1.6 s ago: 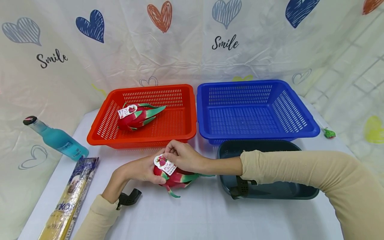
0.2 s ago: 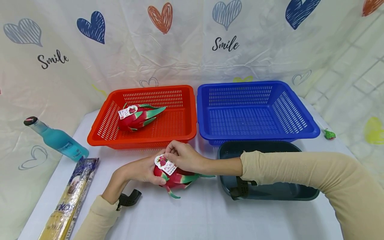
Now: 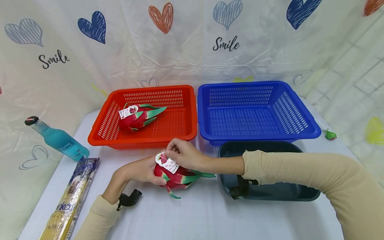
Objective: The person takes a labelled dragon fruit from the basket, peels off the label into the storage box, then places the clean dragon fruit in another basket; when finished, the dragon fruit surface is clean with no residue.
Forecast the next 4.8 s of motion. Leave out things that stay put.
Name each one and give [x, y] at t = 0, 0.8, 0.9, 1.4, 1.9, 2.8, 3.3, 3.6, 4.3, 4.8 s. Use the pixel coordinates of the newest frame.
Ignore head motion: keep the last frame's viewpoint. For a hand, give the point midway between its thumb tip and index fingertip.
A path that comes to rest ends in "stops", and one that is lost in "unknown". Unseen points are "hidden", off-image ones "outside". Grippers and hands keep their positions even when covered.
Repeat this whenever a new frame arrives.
white printed fruit label: [167, 163] [188, 159] [195, 160] [217, 167] [233, 170] stops
right hand: [171, 155] [191, 151] [197, 152] [218, 160] [233, 165] stops

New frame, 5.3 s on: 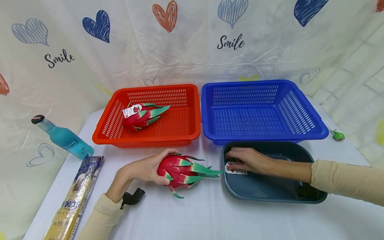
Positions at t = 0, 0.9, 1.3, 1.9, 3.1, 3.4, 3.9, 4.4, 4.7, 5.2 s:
red dragon fruit: [179, 171] [178, 170] [179, 171] [178, 171] [177, 171] [177, 171] [178, 171] [166, 167] [164, 164] [174, 151]
left hand: [179, 169] [179, 167] [179, 168] [179, 168] [180, 167] [180, 168] [180, 169] [167, 166] [165, 164] [173, 153]
right hand: [233, 166] [261, 139] [302, 100] [337, 86] [313, 114] stops

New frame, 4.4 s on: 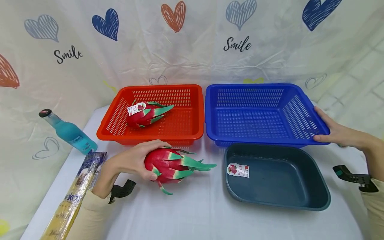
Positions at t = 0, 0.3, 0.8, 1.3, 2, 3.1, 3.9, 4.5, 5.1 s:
red dragon fruit: [169, 165] [167, 163] [178, 149] [177, 138] [215, 118] [261, 94] [272, 99] [268, 99] [264, 104]
left hand: [170, 164] [168, 162] [177, 151] [176, 139] [215, 119] [261, 94] [274, 95] [270, 95] [267, 99]

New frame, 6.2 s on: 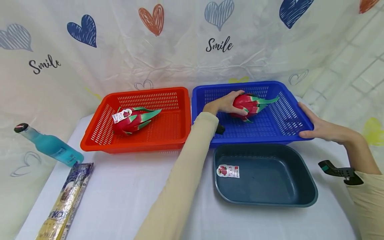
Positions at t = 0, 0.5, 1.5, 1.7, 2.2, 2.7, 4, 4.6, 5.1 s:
left hand: [252, 102] [261, 99] [277, 87] [278, 88] [259, 96] [239, 109] [175, 123] [121, 119] [100, 127]
right hand: [306, 116] [305, 116] [304, 115] [304, 115] [304, 115] [312, 107] [272, 114] [256, 112] [230, 109]

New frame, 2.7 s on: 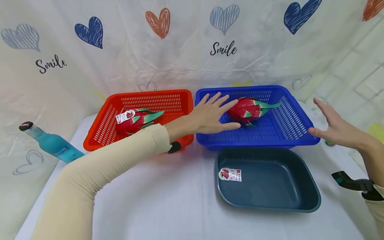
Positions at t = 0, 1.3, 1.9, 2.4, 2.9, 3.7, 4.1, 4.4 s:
left hand: [243, 112] [179, 124] [126, 120] [104, 127] [103, 131] stops
right hand: [315, 112] [276, 117] [260, 115] [235, 111] [200, 102] [159, 75] [155, 80] [147, 82]

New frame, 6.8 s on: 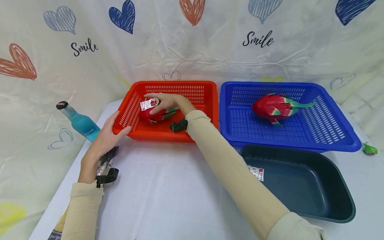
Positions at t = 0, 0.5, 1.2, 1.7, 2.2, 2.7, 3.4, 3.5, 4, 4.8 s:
red dragon fruit with label: [156, 111] [156, 111] [156, 110] [157, 110] [156, 110] [156, 110] [150, 104] [149, 102] [142, 95] [140, 94]
right hand: [151, 105] [151, 101] [153, 106] [154, 106] [154, 106] [153, 106] [148, 98] [146, 96] [140, 87] [139, 84]

